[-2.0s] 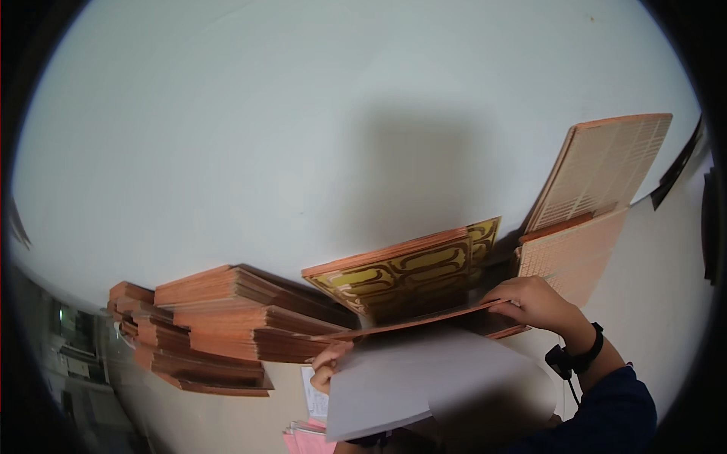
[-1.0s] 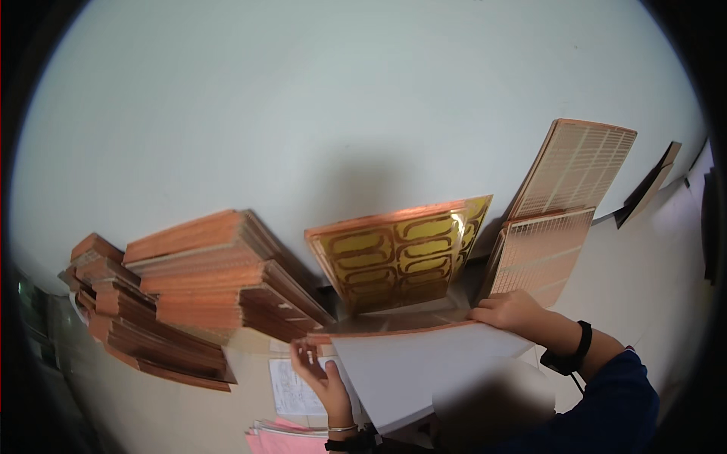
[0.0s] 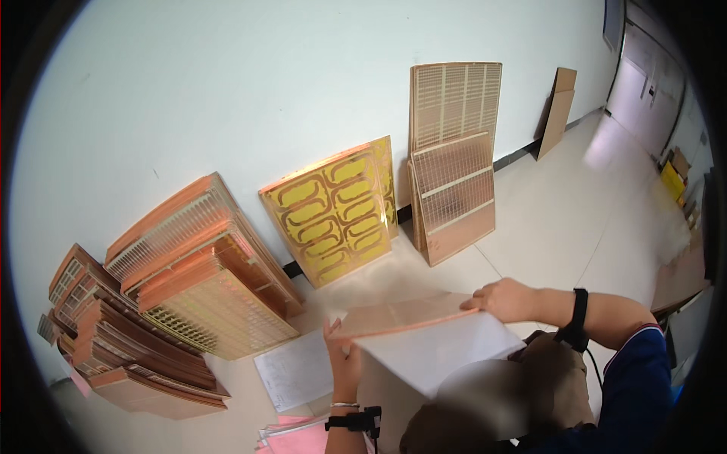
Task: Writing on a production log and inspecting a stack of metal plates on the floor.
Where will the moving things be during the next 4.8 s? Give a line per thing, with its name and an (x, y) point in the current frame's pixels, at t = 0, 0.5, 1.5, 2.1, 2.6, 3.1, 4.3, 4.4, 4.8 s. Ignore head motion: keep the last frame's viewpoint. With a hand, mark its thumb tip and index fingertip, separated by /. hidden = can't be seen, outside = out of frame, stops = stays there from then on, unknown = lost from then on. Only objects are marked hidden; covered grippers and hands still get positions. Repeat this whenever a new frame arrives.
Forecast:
bundle of copper plates with white sheet: (415, 331) (511, 345) (623, 390) (643, 424) (635, 421) (629, 430) hidden hidden hidden
left hand: (359, 340)/(347, 326) (469, 335)/(467, 317) (627, 356)/(635, 348) (651, 390)/(651, 388) (648, 375)/(650, 369) (572, 347)/(568, 344) outside stops
right hand: (482, 312)/(467, 308) (581, 329)/(571, 322) (657, 396)/(657, 387) unknown

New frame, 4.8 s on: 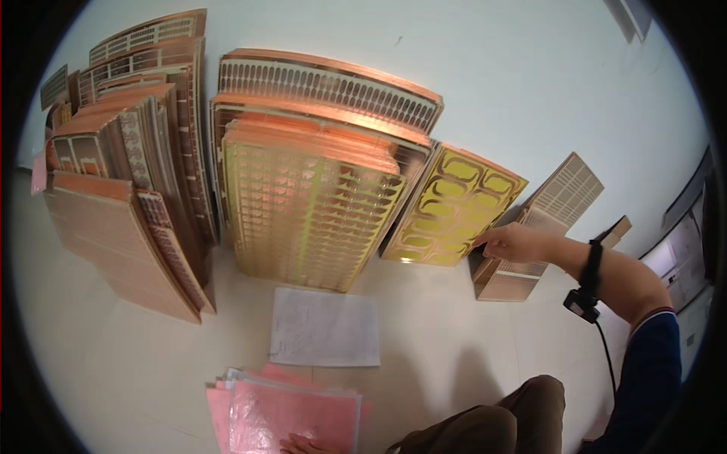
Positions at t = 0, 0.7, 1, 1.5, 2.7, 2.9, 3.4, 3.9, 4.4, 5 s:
yellow plate with large oval patterns: (451, 209) (451, 209) (455, 208) (463, 251) (406, 299) (416, 294) (428, 293) (433, 288) (488, 282) (457, 215)
left hand: (314, 441)/(291, 435) outside/(284, 452) outside (349, 441)/(344, 432) (339, 409)/(336, 399) (340, 402)/(337, 391) (352, 389)/(348, 374) (357, 377)/(353, 362) (339, 438)/(334, 432) outside
right hand: (493, 249)/(482, 245) (496, 191)/(495, 168) (494, 189)/(497, 168) (513, 248)/(514, 242) (519, 258)/(502, 261) (520, 249)/(503, 254) (523, 243)/(507, 247) (525, 245)/(510, 247) (529, 273)/(529, 267) (499, 192)/(497, 178)

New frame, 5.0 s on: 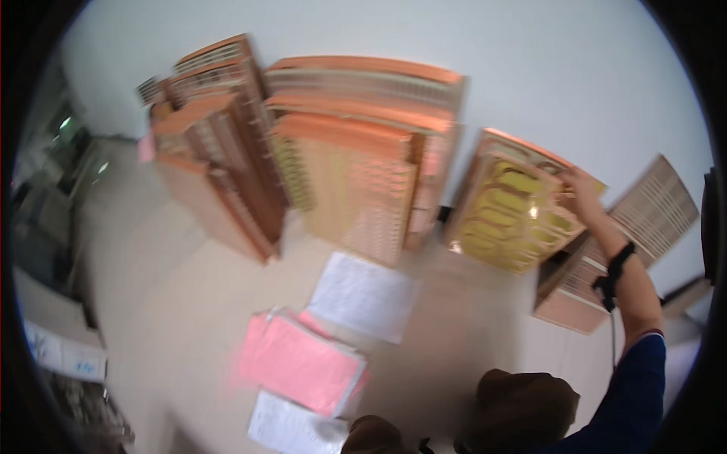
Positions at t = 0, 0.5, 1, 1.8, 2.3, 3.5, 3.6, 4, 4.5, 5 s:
yellow plate with large oval patterns: (513, 216) (478, 251) stops
stack of white and pink forms in sleeves: (295, 427) (295, 427) (295, 427) (295, 427) (292, 426) (276, 426) stops
left hand: outside outside (323, 428)/(328, 422) (324, 388)/(308, 381) (299, 438)/(283, 449) (306, 438)/(285, 440) (309, 437)/(289, 438) (303, 436)/(301, 438) (310, 436)/(310, 442) (287, 445)/(300, 446)
right hand: (560, 196)/(559, 179) (444, 286)/(426, 276) (367, 350)/(359, 334) (371, 347)/(363, 328) (379, 331)/(370, 314) (303, 403)/(283, 405) (302, 403)/(280, 404) (305, 399)/(280, 398) (291, 398)/(264, 400) (290, 402)/(283, 405)

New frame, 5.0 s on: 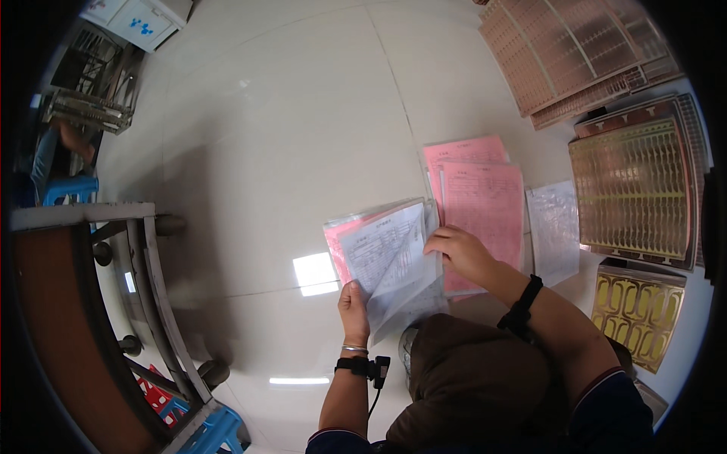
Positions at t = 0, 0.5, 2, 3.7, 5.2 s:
yellow plate with large oval patterns: (634, 318) (634, 318) (634, 318) (634, 318) (631, 334)
stack of white and pink forms in sleeves: (389, 267) (387, 267) (401, 269) (429, 263) (429, 263)
white production log sheet in sleeve: hidden hidden (385, 245) hidden (678, 271)
left hand: (352, 283)/(364, 294) (353, 278)/(353, 272) (363, 283)/(351, 275) (349, 216)/(353, 201) (681, 316)/(684, 306)
right hand: (440, 255)/(431, 252) (443, 258)/(437, 258) (445, 263)/(433, 253) (611, 265)/(610, 248) (635, 377)/(643, 365)

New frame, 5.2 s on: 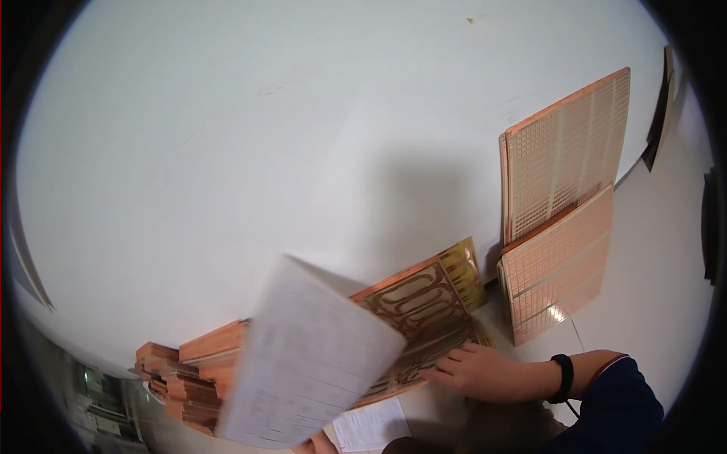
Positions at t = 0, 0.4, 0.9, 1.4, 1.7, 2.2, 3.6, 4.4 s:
yellow plate with large oval patterns: (420, 358) (446, 337) (432, 305) (446, 338) (435, 347) (416, 362) (438, 330) (400, 316)
stack of copper plates with oval patterns: (418, 297) (418, 297) (403, 293) (399, 327) (385, 361) (415, 353) (384, 323) (351, 320)
white production log sheet in sleeve: (307, 358) (375, 377) (365, 348) (378, 377) (386, 402) (353, 332) (375, 349) (330, 263)
left hand: (314, 422)/(306, 408) (315, 366)/(305, 366) (321, 320)/(310, 319) (342, 311)/(330, 307) (348, 360)/(338, 354) (356, 379)/(340, 374) (379, 402)/(376, 392) outside
right hand: (453, 381)/(432, 374) (445, 339)/(451, 318) (460, 285)/(482, 249) (455, 327)/(460, 295) (444, 365)/(416, 342) (380, 320)/(391, 317) (414, 304)/(403, 298) (327, 395)/(309, 386)

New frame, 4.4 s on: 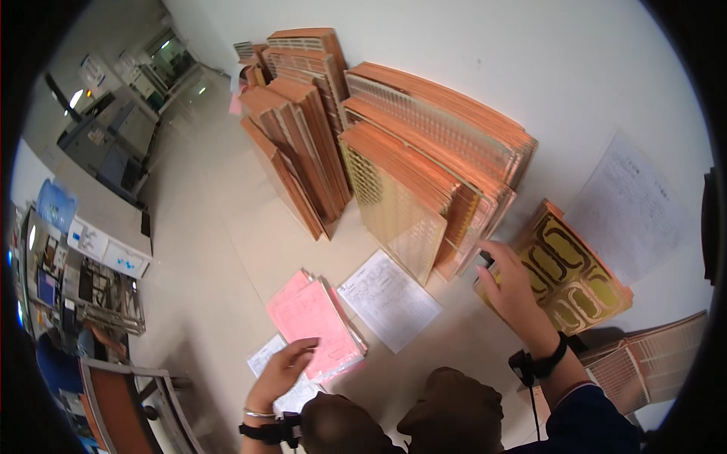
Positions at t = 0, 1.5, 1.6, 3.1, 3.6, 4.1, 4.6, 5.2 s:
gold plate with rows of small patterns: (392, 216) (351, 251) (348, 251) (315, 257) (318, 253) (321, 254) (403, 225) (438, 197)
left hand: (309, 356)/(316, 344) (268, 341)/(268, 326) (265, 341)/(266, 325) (249, 344)/(247, 328) (253, 345)/(251, 331) (257, 345)/(254, 330) (292, 354)/(294, 344) (291, 386)/(277, 387)
right hand: (483, 270)/(484, 245) (429, 231)/(434, 253) (428, 229)/(434, 252) (379, 253)/(375, 251) (402, 249)/(399, 252) (405, 250)/(403, 255) (449, 232)/(452, 216) (452, 175)/(449, 158)

